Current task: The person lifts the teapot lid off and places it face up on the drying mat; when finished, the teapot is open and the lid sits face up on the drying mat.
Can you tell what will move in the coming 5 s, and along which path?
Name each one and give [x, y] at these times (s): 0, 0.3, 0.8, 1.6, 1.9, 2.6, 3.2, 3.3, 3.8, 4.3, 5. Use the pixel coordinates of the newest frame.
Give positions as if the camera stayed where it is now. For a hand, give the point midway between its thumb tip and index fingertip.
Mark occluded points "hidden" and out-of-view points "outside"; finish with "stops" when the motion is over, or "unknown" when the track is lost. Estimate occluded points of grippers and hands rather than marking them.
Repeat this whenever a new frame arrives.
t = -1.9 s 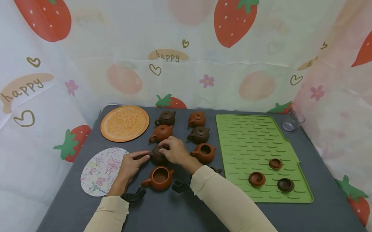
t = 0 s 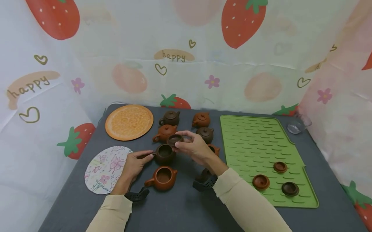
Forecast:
dark brown teapot lid: [175, 140] [184, 140] [198, 142] [228, 147] [239, 148] [252, 156] [254, 160] stops
left hand: [154, 150] [154, 150] [154, 150] [154, 150] [154, 150] [154, 150] [154, 150] [154, 150] [153, 149] [149, 137] [181, 119]
right hand: [175, 137] [180, 137] [193, 141] [221, 145] [231, 146] [242, 153] [244, 157] [245, 157] [245, 156] [246, 142] [224, 124]

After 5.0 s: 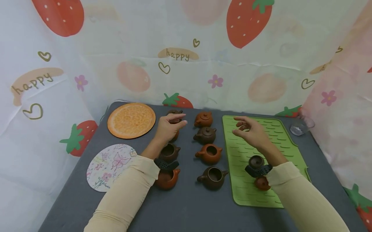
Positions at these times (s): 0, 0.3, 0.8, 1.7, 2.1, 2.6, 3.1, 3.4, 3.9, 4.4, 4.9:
small dark brown teapot lid: [206, 131] [206, 131] [206, 131] [205, 131] [206, 130] [208, 130] [211, 129] [215, 124] [225, 122] [234, 123] [252, 128]
left hand: [184, 118] [193, 120] [196, 126] [198, 133] stops
right hand: [227, 124] [218, 121] [208, 122] [203, 128] [204, 128] [207, 128] [210, 122] [211, 119] [217, 121] [226, 123] [242, 127]

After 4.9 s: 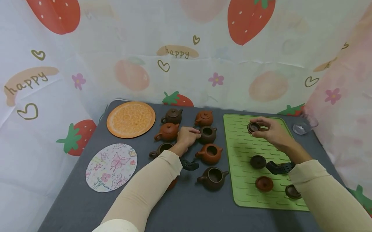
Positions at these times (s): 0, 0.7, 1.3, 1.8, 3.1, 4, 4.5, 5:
small dark brown teapot lid: [253, 128] [269, 133] [276, 139] [277, 145] [277, 151] stops
left hand: [198, 132] [198, 133] [198, 132] [198, 132] [194, 122] [161, 123] [156, 130] [158, 134]
right hand: [244, 127] [257, 131] [264, 137] [265, 144] [269, 137] [256, 127] [242, 124] [222, 120]

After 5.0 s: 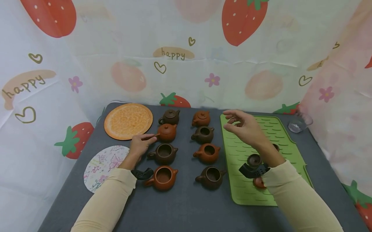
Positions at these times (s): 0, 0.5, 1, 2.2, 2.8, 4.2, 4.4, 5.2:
red clay teapot lid: [166, 128] [166, 128] [166, 128] [165, 128] [164, 127] [168, 126] [169, 126] [174, 126]
right hand: [219, 119] [195, 118] [178, 119] [163, 126] [165, 125] [166, 122] [166, 124] [171, 124]

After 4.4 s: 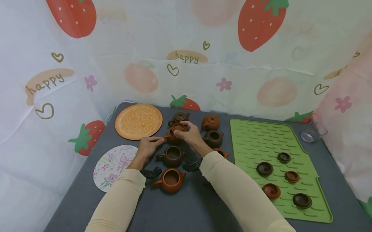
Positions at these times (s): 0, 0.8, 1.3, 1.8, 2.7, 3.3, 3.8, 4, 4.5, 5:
red clay teapot lid: [178, 128] [185, 128] [193, 130] [210, 130] [245, 131] [254, 137] [258, 146] [259, 148] stops
right hand: [176, 126] [181, 126] [189, 127] [205, 130] [237, 130] [246, 135] [249, 142] [251, 144] [252, 146] [255, 139]

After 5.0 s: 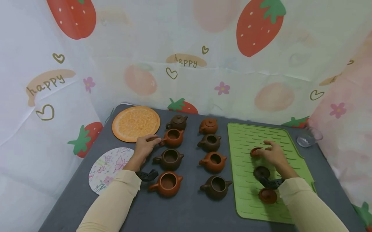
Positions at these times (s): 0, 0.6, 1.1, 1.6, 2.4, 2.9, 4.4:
left hand: [159, 135] [175, 114] [195, 120] [199, 125] stops
right hand: [253, 143] [249, 123] [231, 116] [216, 116] [208, 120] [206, 120] [210, 115]

